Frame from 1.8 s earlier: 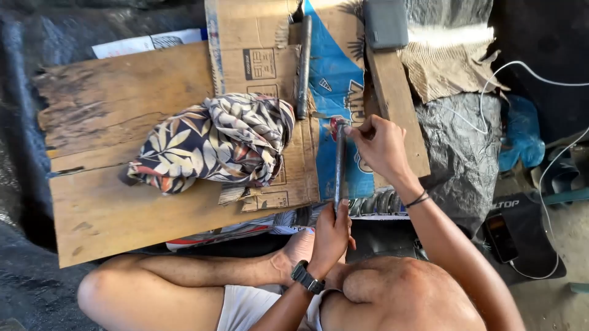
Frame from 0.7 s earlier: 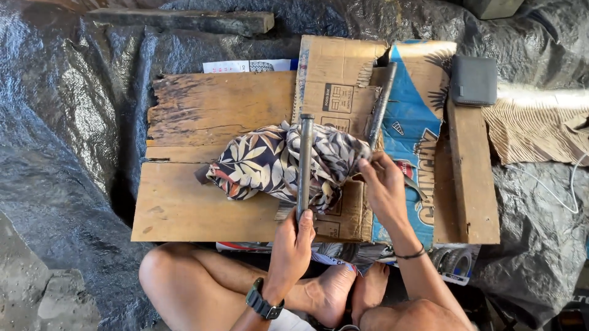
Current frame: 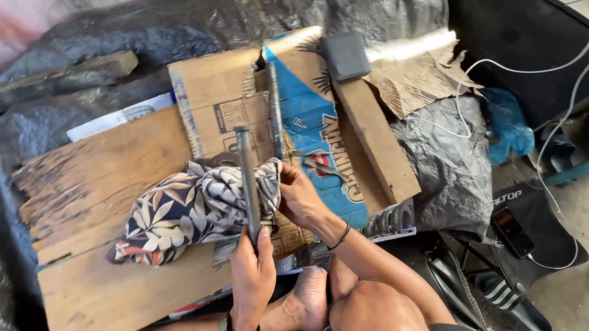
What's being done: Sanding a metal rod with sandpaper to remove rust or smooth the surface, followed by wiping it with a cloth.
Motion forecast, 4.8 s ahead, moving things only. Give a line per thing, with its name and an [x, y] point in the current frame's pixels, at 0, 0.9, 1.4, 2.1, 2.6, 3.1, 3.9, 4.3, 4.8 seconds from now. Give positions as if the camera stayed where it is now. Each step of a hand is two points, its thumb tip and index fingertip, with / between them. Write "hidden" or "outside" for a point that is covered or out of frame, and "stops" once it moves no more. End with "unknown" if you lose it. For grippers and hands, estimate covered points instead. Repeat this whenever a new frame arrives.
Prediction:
metal rod with flanged end: [249, 188] [267, 195] [279, 196] [279, 216] [271, 179] [231, 212] [242, 191] [223, 185] [211, 197]
leaf-patterned cloth: [202, 210] [198, 213] [209, 213] [213, 207] [199, 210] [176, 229] [191, 242] [172, 235] [243, 270]
left hand: [267, 234]/[267, 232] [282, 242]/[282, 245] [287, 247]/[291, 262] [285, 261]/[288, 277] [233, 264]/[244, 249] [198, 156]/[224, 173] [186, 120]/[214, 142] [180, 133]/[210, 143] [183, 142]/[190, 173]
right hand: [265, 183]/[263, 173] [265, 186]/[255, 189] [278, 184]/[267, 189] [287, 164]/[269, 174] [269, 194]/[261, 194] [235, 229]/[243, 245] [259, 258]/[268, 272] [235, 229]/[248, 231] [243, 264]/[260, 268]

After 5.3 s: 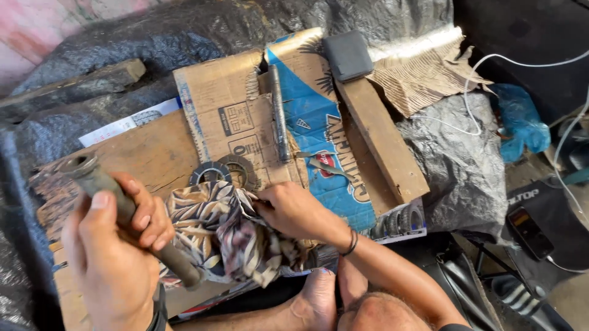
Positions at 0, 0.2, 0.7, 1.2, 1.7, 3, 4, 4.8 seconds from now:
metal rod with flanged end: [140, 225] [182, 252] [280, 208] [302, 195] [311, 203] [321, 195] [331, 201] [326, 218]
leaf-patterned cloth: [225, 232] [230, 239] [192, 221] stops
long brown sandpaper strip: [329, 168] [329, 168] [317, 160] [327, 162] [340, 162] [311, 187] [369, 174] [340, 174]
left hand: [106, 193]/[133, 187] [132, 213]/[171, 201] [267, 169]/[282, 164] [304, 165]/[287, 151] [317, 174]/[297, 152] [296, 185]/[292, 192] [328, 251]/[320, 261] [316, 254]/[329, 268]
right hand: [260, 209]/[268, 209] [212, 212]/[176, 186] [320, 163]/[321, 153] [326, 166]/[327, 163] [344, 162]/[338, 153] [329, 204]/[324, 195] [362, 179]/[366, 175] [339, 182]/[333, 173]

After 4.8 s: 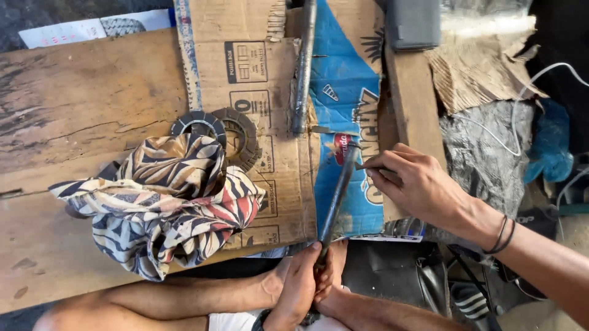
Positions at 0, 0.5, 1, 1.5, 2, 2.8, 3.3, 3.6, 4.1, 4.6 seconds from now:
metal rod with flanged end: [336, 204] [330, 204] [331, 204] [332, 201] [332, 199] [331, 199] [332, 198] [331, 200] [328, 199] [324, 199]
long brown sandpaper strip: [379, 170] [362, 181] hidden hidden hidden hidden hidden hidden hidden hidden
left hand: [317, 246]/[329, 265] [310, 234]/[319, 270] [315, 243]/[323, 260] [316, 241]/[324, 259] [316, 240]/[324, 258] [317, 242]/[322, 257] [317, 242]/[322, 247] [313, 239]/[325, 254] [305, 236]/[320, 254] [299, 233]/[307, 254]
right hand: [374, 177]/[368, 165] [355, 183]/[345, 171] [354, 191]/[338, 172] [350, 204]/[331, 183] [344, 217]/[325, 196] [357, 187]/[334, 168] [343, 225]/[319, 205] [348, 222]/[324, 198] [352, 193]/[331, 169] [347, 209]/[320, 194]

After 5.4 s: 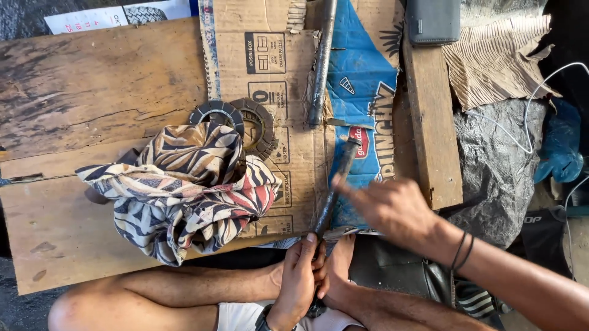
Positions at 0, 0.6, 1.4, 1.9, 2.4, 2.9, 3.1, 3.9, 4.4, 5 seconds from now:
left hand: [309, 235]/[324, 253] [316, 237]/[327, 253] [318, 238]/[326, 252] [320, 238]/[330, 246] [322, 237]/[328, 247] [320, 236]/[327, 251] [317, 235]/[327, 250] [309, 232]/[324, 247] [306, 230]/[318, 250] [313, 237]/[321, 257]
right hand: [355, 198]/[332, 175] [355, 196]/[334, 176] [343, 204]/[325, 183] [351, 203]/[324, 188] [353, 189]/[334, 167] [353, 211]/[328, 183] [363, 175]/[340, 154] [362, 176]/[337, 160] [352, 192]/[331, 171] [348, 208]/[324, 183]

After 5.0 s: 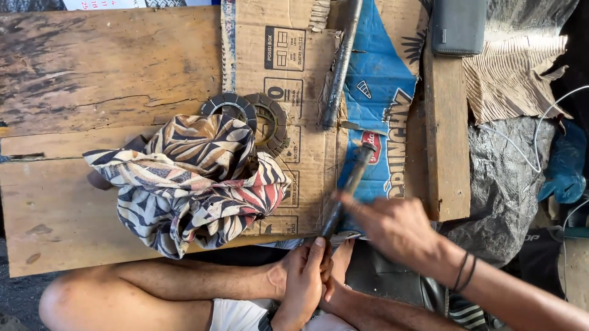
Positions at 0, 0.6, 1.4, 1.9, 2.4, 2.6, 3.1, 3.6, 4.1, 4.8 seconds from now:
metal rod with flanged end: [341, 202] [344, 200] [334, 205] [311, 220] [286, 179] [275, 174] [264, 182] [269, 182] [258, 179] [210, 199]
leaf-patterned cloth: [191, 184] [191, 184] [191, 184] [191, 184] [233, 181] [231, 181] [215, 179] [223, 179] [215, 181] [193, 180]
long brown sandpaper strip: hidden hidden [397, 140] [380, 132] stops
left hand: [319, 241]/[327, 262] [325, 244]/[333, 256] [322, 254]/[334, 272] [299, 281]/[317, 271] [277, 243]/[297, 249] [266, 227]/[288, 232] [258, 226]/[278, 236] [258, 225]/[280, 232] [248, 221]/[267, 236] [220, 264]/[234, 275]
right hand: [358, 214]/[336, 187] [355, 220]/[334, 196] [384, 170]/[380, 130] [275, 191]/[276, 132] [366, 164]/[354, 157] [355, 170]/[337, 156] [286, 189]/[263, 168] [292, 159]/[271, 137] [290, 217]/[275, 211] [248, 232]/[210, 155]

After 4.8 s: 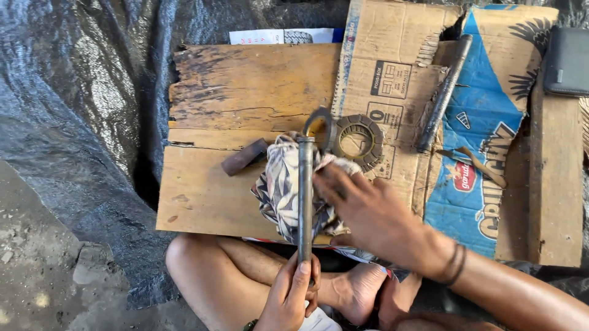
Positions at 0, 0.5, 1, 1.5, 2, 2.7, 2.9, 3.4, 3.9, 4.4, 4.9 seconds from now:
metal rod with flanged end: [306, 207] [307, 210] [373, 222] [401, 235] [400, 232] [398, 231] [399, 230] [412, 227] [412, 227] [412, 227] [402, 231]
leaf-patterned cloth: [293, 188] [273, 116] [284, 111] stops
long brown sandpaper strip: [481, 166] [483, 165] [484, 163] [485, 161] [487, 183] [490, 214] [497, 238] [483, 254] [465, 242] [459, 240] [430, 230]
left hand: [307, 264]/[316, 279] [311, 272]/[323, 288] [366, 275]/[376, 282] [393, 282]/[399, 295] [388, 273]/[397, 288] [382, 275]/[385, 287] [372, 283]/[357, 275] [460, 283]/[459, 286] [450, 273]/[444, 274] [427, 274]/[427, 273] [386, 283]/[375, 287]
right hand: [333, 243]/[316, 170] [289, 98]/[290, 87] [457, 153]/[461, 133] [479, 177]/[482, 158] [492, 191]/[505, 169] [485, 214]/[494, 223] [492, 238]/[509, 266] [470, 257]/[486, 273] [465, 245]/[473, 220] [473, 237]/[475, 241] [419, 236]/[421, 224]

